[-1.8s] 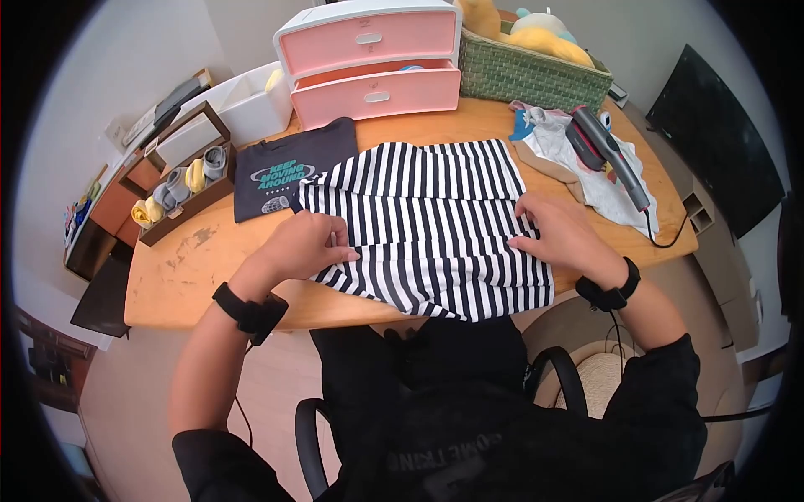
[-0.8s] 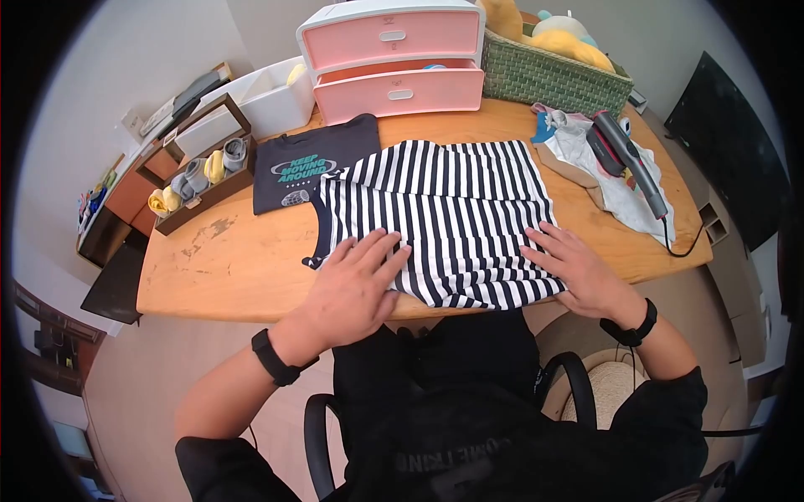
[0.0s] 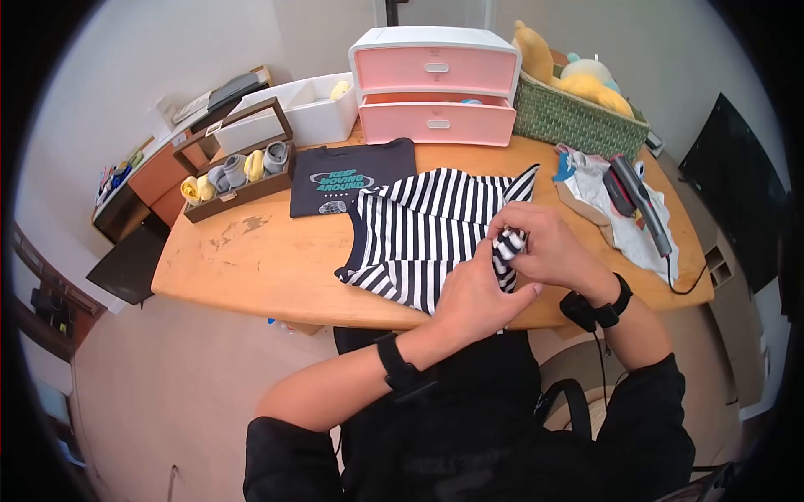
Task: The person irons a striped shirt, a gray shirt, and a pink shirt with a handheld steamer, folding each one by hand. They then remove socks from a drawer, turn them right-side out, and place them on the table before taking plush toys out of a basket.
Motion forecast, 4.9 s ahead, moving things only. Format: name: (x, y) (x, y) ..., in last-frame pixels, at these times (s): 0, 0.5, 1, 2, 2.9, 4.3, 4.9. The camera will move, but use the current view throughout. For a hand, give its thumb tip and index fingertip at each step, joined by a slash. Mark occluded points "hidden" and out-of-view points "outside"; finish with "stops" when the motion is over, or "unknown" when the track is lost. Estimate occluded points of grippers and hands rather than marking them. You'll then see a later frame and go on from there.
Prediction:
navy and white striped shirt: (433, 238) (435, 239) (431, 240) (404, 233) (484, 183) (372, 169) (396, 164)
left hand: (530, 286)/(493, 247) (488, 257)/(488, 260) (414, 291)/(411, 296) (358, 275)/(365, 279) (404, 200)/(408, 190) (324, 214)/(330, 188) (440, 152)/(446, 158)
right hand: (514, 250)/(493, 233) (517, 188)/(529, 180) (416, 143)/(417, 135) (393, 320)/(387, 279) (537, 138)/(517, 122) (415, 211)/(410, 190) (631, 199)/(641, 187)

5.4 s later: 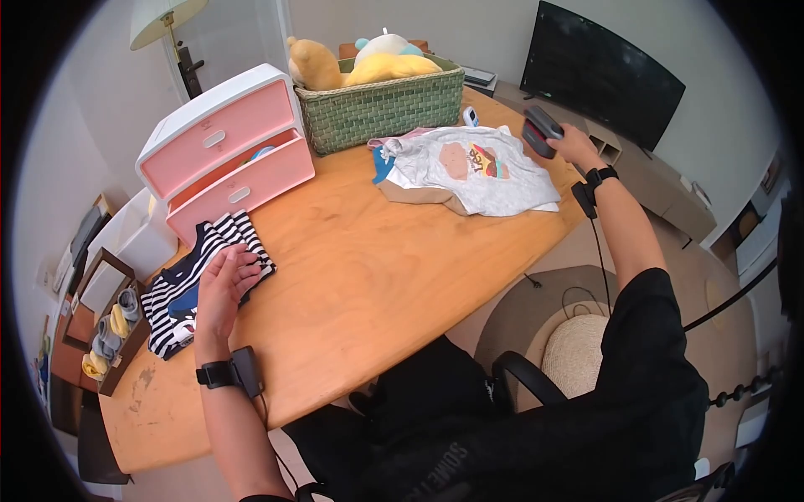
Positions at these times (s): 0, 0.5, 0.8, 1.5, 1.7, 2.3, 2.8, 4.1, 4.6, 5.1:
gray and pink handheld steamer: (544, 131) (555, 150) (554, 162) stops
light gray sleeveless shirt: (475, 168) (475, 168) (464, 169) (439, 105) (404, 89) (221, 262) (307, 168) (312, 304) stops
left hand: (232, 252)/(245, 245) (232, 249)/(246, 246) (232, 250)/(245, 247) (234, 250)/(246, 248) (266, 221)/(261, 204) (195, 142)/(215, 136) (268, 111)/(296, 114) (258, 281)/(245, 270) (249, 304)/(238, 294) (278, 398)/(270, 387)
right hand: (549, 142)/(558, 134) (549, 145)/(561, 130) (431, 165)/(447, 165) (447, 52)/(452, 52) outside (371, 114)/(345, 77) (408, 25)/(401, 26) (443, 322)/(414, 274) (444, 324)/(414, 273) (474, 297)/(467, 283)

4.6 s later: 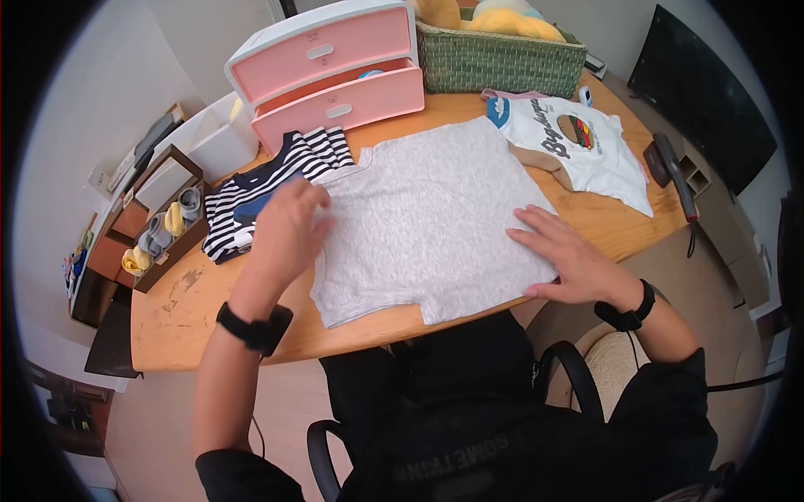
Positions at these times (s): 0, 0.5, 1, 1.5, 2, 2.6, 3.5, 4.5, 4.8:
gray and pink handheld steamer: (667, 167) (667, 167) (667, 167) (667, 167) (667, 167) (667, 167) (667, 167) (661, 161) (656, 117)
light gray sleeveless shirt: (427, 223) (426, 225) (420, 208) (418, 207) (418, 210) (428, 208) (423, 209) (412, 212) (412, 212)
left hand: (331, 221)/(322, 208) (336, 327)/(331, 313) (314, 294)/(310, 296) (315, 288)/(310, 290) (337, 258)/(327, 255) (372, 212)/(361, 194) (313, 190)/(301, 189) (437, 290)/(435, 235) (443, 303)/(447, 247)
right hand: (530, 293)/(515, 232) (565, 275)/(563, 259) (547, 212)/(548, 213) (538, 179)/(540, 179) (532, 194)/(534, 185) (500, 134)/(498, 120) (571, 148)/(580, 119) (665, 169)/(677, 160) (665, 133)/(677, 113)

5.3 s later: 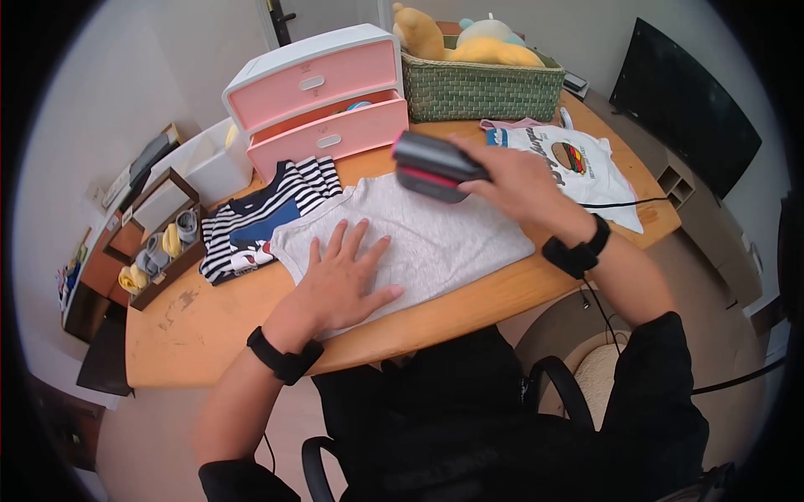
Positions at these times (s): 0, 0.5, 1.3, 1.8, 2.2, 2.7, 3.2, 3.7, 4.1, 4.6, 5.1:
gray and pink handheld steamer: (442, 166) (449, 165) (449, 193) (412, 176) (446, 155) (439, 211) (449, 190) (480, 173) (559, 140) (570, 148) (570, 148)
left hand: (397, 293)/(384, 240) (390, 302)/(375, 250) (390, 302)/(374, 250) (391, 302)/(375, 249) (393, 302)/(376, 250) (392, 302)/(375, 250) (391, 303)/(377, 251) (387, 304)/(376, 250) (391, 302)/(376, 251) (352, 200)/(346, 187) (353, 190)/(350, 186)
right hand: (466, 189)/(452, 137) (469, 182)/(462, 145) (476, 211)/(460, 167) (433, 191)/(420, 149) (460, 170)/(456, 137) (471, 228)/(450, 181) (477, 211)/(463, 163) (504, 192)/(496, 151) (569, 154)/(573, 127) (471, 144)/(465, 133) (455, 164)/(452, 153)

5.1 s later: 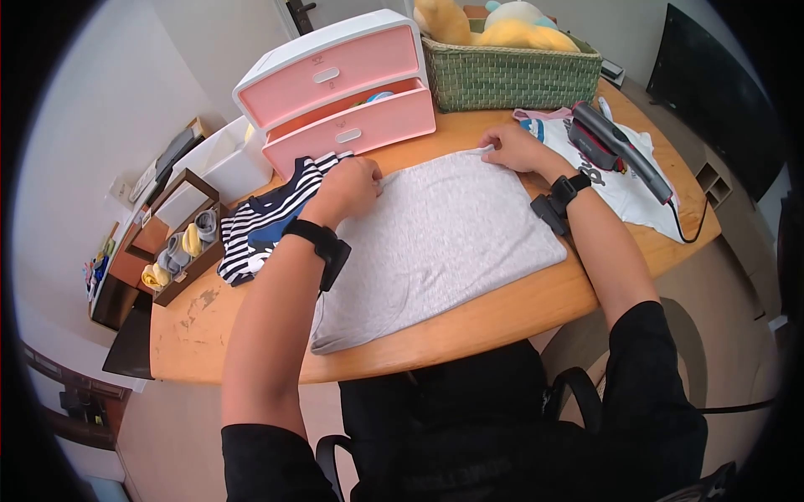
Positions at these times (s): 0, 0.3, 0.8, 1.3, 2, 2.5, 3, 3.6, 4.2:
light gray sleeveless shirt: (427, 245) (427, 244) (430, 256) (408, 252) (392, 253) (351, 287) (331, 275) (356, 290) (360, 287)
left hand: (374, 189)/(372, 184) (370, 180)/(366, 172) (400, 242)/(398, 227) (548, 265)/(532, 240) (484, 260)/(474, 251) (306, 365)/(306, 372) (280, 352)/(280, 360) (288, 289)/(305, 255) (296, 301)/(302, 281)
right hand: (485, 159)/(483, 147) (497, 157)/(498, 148) (495, 170)/(497, 161) (495, 181)/(501, 170) (461, 147)/(462, 145) (280, 240)/(279, 228) (334, 353)/(315, 322) (378, 355)/(361, 346) (421, 303)/(397, 279)

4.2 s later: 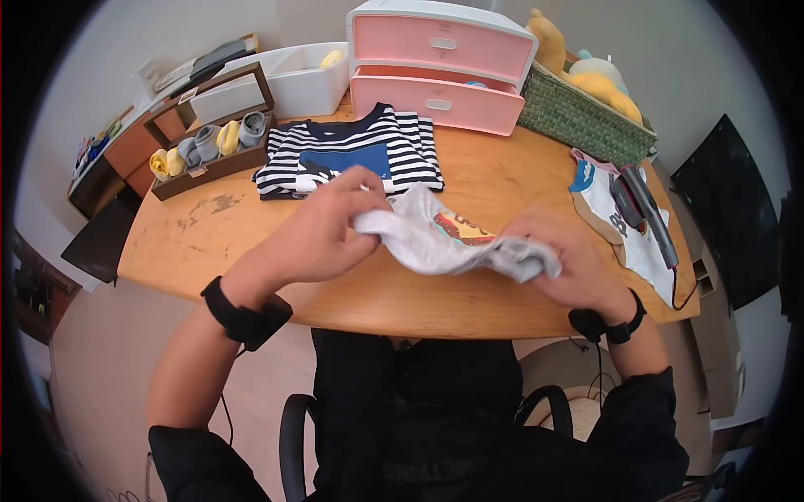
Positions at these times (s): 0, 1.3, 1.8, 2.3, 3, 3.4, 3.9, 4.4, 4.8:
gray and pink handheld steamer: (638, 206) (638, 206) (638, 206) (646, 204) (697, 257) (707, 255) (728, 267) stops
light gray sleeveless shirt: (450, 238) (362, 145) (370, 145) stops
white and tan burger-print shirt: (626, 226) (626, 226) (626, 226) (626, 226) (626, 226) (626, 226) (636, 216) (612, 204) (598, 215)
left hand: (377, 230)/(393, 212) (346, 188)/(334, 158) stops
right hand: (514, 269)/(504, 241) (407, 209)/(395, 169) (487, 212)/(481, 178) (652, 226)/(657, 213) (695, 267)/(699, 271) (674, 240)/(688, 236) (630, 197)/(628, 204) (655, 118)/(627, 112) (661, 167)/(631, 139)

